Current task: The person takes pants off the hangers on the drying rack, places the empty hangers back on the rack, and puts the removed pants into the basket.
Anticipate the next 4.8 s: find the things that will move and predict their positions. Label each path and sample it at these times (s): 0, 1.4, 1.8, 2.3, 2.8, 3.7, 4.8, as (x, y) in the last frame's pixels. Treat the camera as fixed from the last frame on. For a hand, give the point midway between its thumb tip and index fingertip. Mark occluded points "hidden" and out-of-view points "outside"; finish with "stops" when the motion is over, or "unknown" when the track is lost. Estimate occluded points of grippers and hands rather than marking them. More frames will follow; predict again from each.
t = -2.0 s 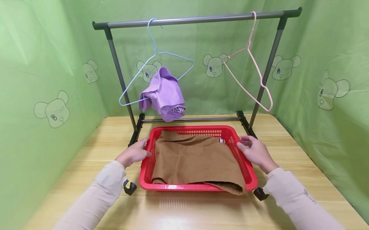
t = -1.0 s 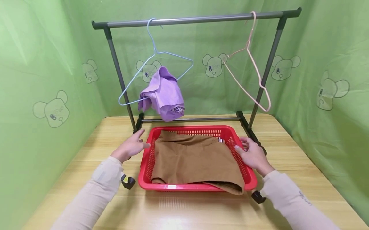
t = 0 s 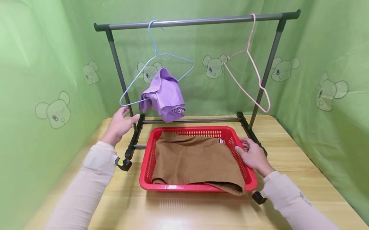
left hand: (143, 111) (137, 94) (139, 91) (146, 92) (145, 92) (143, 91) (141, 90)

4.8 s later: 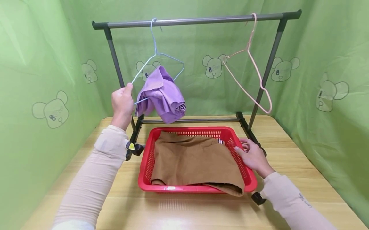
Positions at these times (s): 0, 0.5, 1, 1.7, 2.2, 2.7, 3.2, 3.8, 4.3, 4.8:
light blue hanger: (156, 55) (158, 54) (157, 52) (157, 48) (157, 45) (157, 45) (157, 47) (159, 50) (161, 51) (162, 53)

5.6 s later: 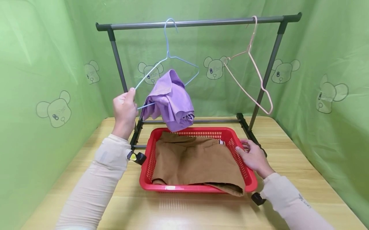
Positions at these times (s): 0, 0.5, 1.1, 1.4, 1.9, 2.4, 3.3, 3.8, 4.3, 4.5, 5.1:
light blue hanger: (168, 58) (169, 60) (171, 61) (172, 62) (173, 62) (174, 63) (174, 63) (177, 63) (179, 63) (179, 62) (183, 63)
purple pants: (171, 101) (172, 102) (173, 104) (174, 104) (174, 105) (174, 106) (175, 107) (177, 106) (179, 106) stops
right hand: (246, 142) (247, 142) (249, 141) (251, 139) (250, 135) (250, 127) (235, 118) (226, 112) (220, 110) (218, 109) (214, 108)

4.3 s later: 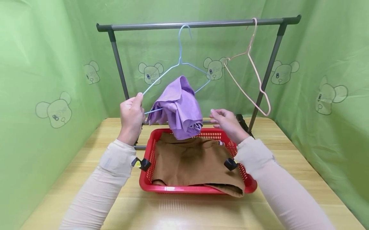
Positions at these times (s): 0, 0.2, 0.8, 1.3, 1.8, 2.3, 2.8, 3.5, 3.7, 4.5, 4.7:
light blue hanger: (180, 64) (181, 64) (184, 65) (186, 65) (189, 66) stops
purple pants: (180, 107) (180, 108) (182, 109) (183, 110) (185, 111) stops
right hand: (220, 111) (219, 110) (215, 108) (211, 107) (208, 105) (206, 103) stops

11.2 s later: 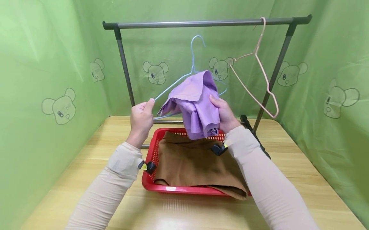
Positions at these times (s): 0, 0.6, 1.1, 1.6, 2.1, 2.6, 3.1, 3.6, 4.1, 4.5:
purple pants: (195, 104) (196, 103) (197, 103) (198, 102) (199, 101) (200, 102) (200, 102) (201, 102) (203, 101) (205, 101)
right hand: (215, 97) (216, 96) (218, 95) (220, 94) (222, 93) (222, 94) (222, 93) (223, 94) (225, 94) (227, 93)

